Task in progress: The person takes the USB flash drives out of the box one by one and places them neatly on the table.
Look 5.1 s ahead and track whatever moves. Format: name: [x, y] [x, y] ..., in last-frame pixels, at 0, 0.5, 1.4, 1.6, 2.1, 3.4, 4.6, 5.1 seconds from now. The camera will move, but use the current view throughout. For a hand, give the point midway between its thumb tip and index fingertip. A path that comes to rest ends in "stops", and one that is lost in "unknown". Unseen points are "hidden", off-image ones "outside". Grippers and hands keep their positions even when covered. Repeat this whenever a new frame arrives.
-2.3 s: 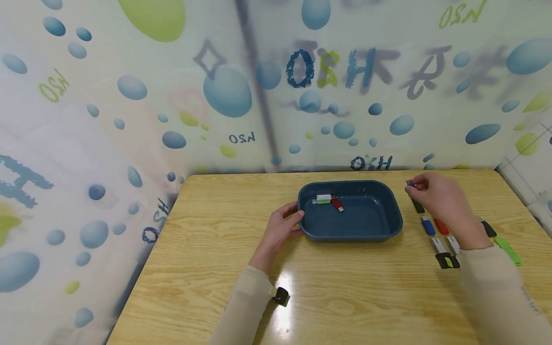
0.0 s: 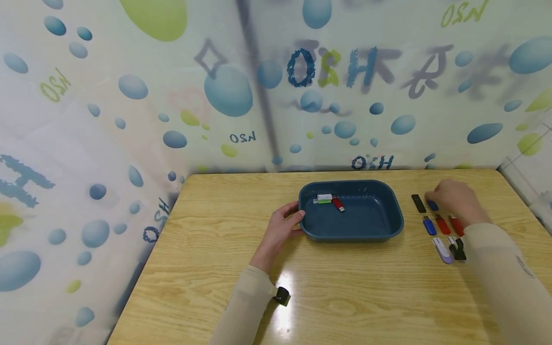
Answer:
red USB flash drive: [338, 204] [338, 204] [338, 204] [335, 201] [335, 200] [346, 211] [353, 199] [369, 191]
right hand: [430, 200] [398, 173] [340, 197] [335, 200] [333, 206] [345, 206] [349, 202] [363, 196]

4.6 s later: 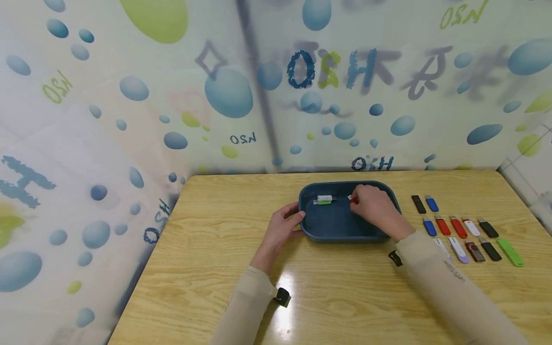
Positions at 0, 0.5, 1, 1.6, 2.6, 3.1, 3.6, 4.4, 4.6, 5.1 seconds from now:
red USB flash drive: [353, 199] [369, 192] [400, 182] [438, 185] [447, 202] hidden hidden hidden [445, 204] [445, 204]
right hand: [349, 203] [363, 197] [395, 187] [431, 189] [445, 205] unknown

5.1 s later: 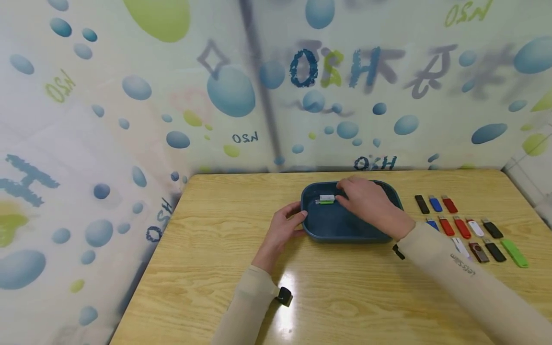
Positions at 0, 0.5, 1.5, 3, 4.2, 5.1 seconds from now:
white USB flash drive: [327, 197] [326, 197] [331, 211] [350, 219] [373, 193] [451, 184]
right hand: [334, 195] [322, 199] [327, 214] [349, 222] [368, 197] [446, 187]

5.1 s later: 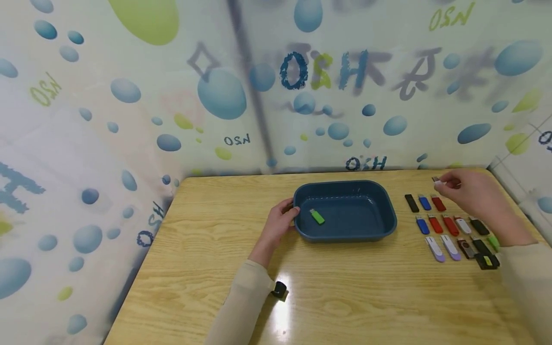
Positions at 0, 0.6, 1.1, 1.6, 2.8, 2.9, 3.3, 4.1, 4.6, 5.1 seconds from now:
white USB flash drive: [439, 183] [449, 192] [450, 197] [451, 203] stops
small green USB flash drive: [317, 217] [317, 217] [317, 217] [317, 217] [317, 217] [317, 217] [314, 213] [314, 213] [315, 210] [329, 203]
right hand: [434, 186] [448, 195] unknown

